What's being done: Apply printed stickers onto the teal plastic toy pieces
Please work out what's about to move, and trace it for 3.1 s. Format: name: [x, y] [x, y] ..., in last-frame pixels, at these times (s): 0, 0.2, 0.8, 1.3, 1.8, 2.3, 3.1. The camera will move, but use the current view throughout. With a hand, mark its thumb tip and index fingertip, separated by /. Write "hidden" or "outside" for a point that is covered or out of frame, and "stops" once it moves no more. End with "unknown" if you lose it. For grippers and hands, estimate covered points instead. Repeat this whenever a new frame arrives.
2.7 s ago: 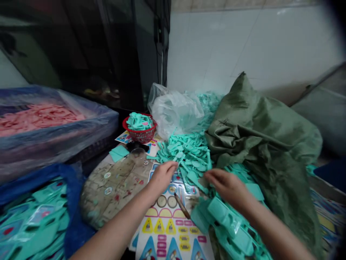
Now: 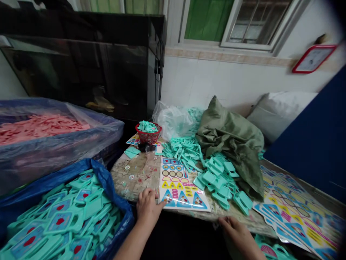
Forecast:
colorful printed sticker sheet: [179, 186] [179, 186] [180, 183] [185, 197] [188, 207] [189, 203] [183, 213]
left hand: [164, 200]/[158, 199] [164, 200]/[159, 200] [170, 197]/[163, 199] [168, 212]/[158, 213] [174, 226]/[163, 229] [171, 225]/[169, 226] [170, 236]/[172, 233]
right hand: [219, 218]/[225, 231] [218, 216]/[225, 229] [217, 210]/[221, 221] [218, 211]/[222, 222] [214, 210]/[217, 218] [204, 191]/[201, 192] [193, 205]/[189, 195]

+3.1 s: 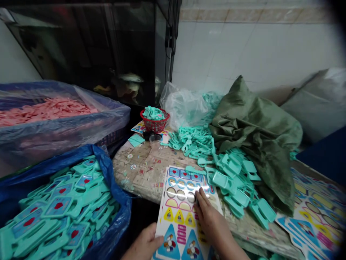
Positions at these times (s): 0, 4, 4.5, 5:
teal plastic toy piece with handle: hidden [203, 202] [168, 207] [167, 199]
left hand: [168, 238]/[171, 232] [191, 236]/[187, 204] [165, 200]/[170, 195] [166, 191]/[172, 189]
right hand: [197, 206]/[194, 192] [203, 213]/[205, 194] [190, 216]/[190, 202] [189, 183]/[184, 183]

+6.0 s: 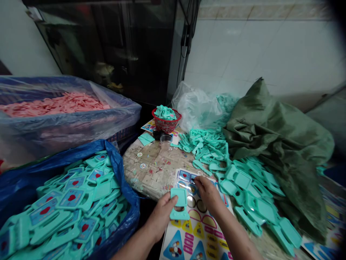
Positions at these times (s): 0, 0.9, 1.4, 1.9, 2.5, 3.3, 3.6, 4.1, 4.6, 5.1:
teal plastic toy piece with handle: [179, 204] [179, 203] [179, 204] [179, 204] [180, 204] [180, 207] [188, 219] [195, 227] [199, 237] [211, 257]
blue sticker with red heart: [184, 176] [184, 176] [184, 176] [184, 176] [183, 175] [199, 188] [203, 212] [203, 209] [218, 226] [227, 236]
left hand: [180, 195]/[184, 194] [180, 195]/[183, 194] [182, 195]/[185, 194] [182, 196]/[185, 193] [182, 197]/[184, 195] [179, 198]/[184, 195] [187, 207]/[193, 205] [194, 216]/[200, 211] [201, 226]/[206, 219] [209, 241]/[215, 233]
right hand: [196, 180]/[193, 182] [195, 181]/[194, 184] [194, 179]/[193, 182] [195, 180]/[193, 183] [188, 179]/[192, 183] [208, 193]/[213, 201] [208, 212]/[212, 218] [220, 228]/[205, 211] [227, 238]/[217, 227] [237, 239]/[241, 254]

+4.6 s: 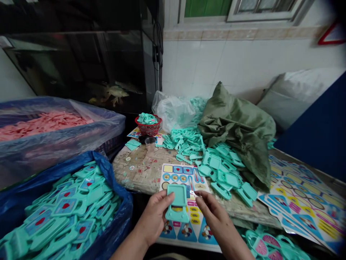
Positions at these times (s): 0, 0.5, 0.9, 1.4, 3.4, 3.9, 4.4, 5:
teal plastic toy piece with handle: [177, 202] [185, 212] [187, 216] [190, 220] hidden hidden [205, 259] outside
blue sticker with red heart: [192, 194] [198, 198] [196, 210] [191, 212] hidden hidden [204, 244] outside
left hand: [177, 194]/[182, 190] [182, 201]/[188, 198] [192, 224]/[196, 204] [195, 232]/[198, 212] unknown
right hand: [196, 198]/[193, 196] [203, 197]/[209, 208] [201, 207]/[201, 216] [195, 207]/[201, 220] unknown

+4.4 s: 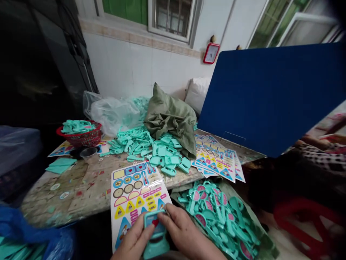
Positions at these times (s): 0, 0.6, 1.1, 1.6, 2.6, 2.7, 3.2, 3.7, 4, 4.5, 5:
teal plastic toy piece with handle: [155, 233] [203, 215] [203, 215] [203, 215] hidden hidden hidden hidden hidden hidden hidden
blue sticker with red heart: [155, 222] [202, 212] [202, 212] [202, 212] hidden hidden hidden hidden hidden hidden hidden
teal plastic toy piece with handle: hidden hidden hidden hidden [136, 199] [131, 201] [117, 188] stops
left hand: [152, 237]/[153, 215] [158, 231]/[161, 224] [163, 232]/[166, 228] [149, 224]/[154, 223] [134, 205]/[135, 193] [129, 203]/[130, 202] [114, 184]/[119, 183] [116, 186]/[119, 184] stops
right hand: [159, 212]/[162, 223] [214, 193]/[212, 195] [203, 197]/[198, 191] [191, 182]/[187, 180] [140, 197]/[139, 197] [135, 186]/[136, 183] [136, 166]/[136, 169] [138, 170]/[140, 172] [139, 169]/[140, 171] [136, 170]/[140, 171] [133, 170]/[136, 169]

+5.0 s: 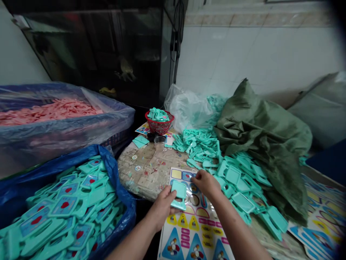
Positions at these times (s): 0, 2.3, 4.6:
teal plastic toy piece with handle: [178, 194] [190, 221] hidden
blue sticker with red heart: [187, 176] [190, 208] hidden
left hand: [180, 191]/[180, 190] [183, 213]/[188, 201] unknown
right hand: [193, 179]/[197, 180] [200, 219]/[208, 224] [232, 175]/[239, 179]

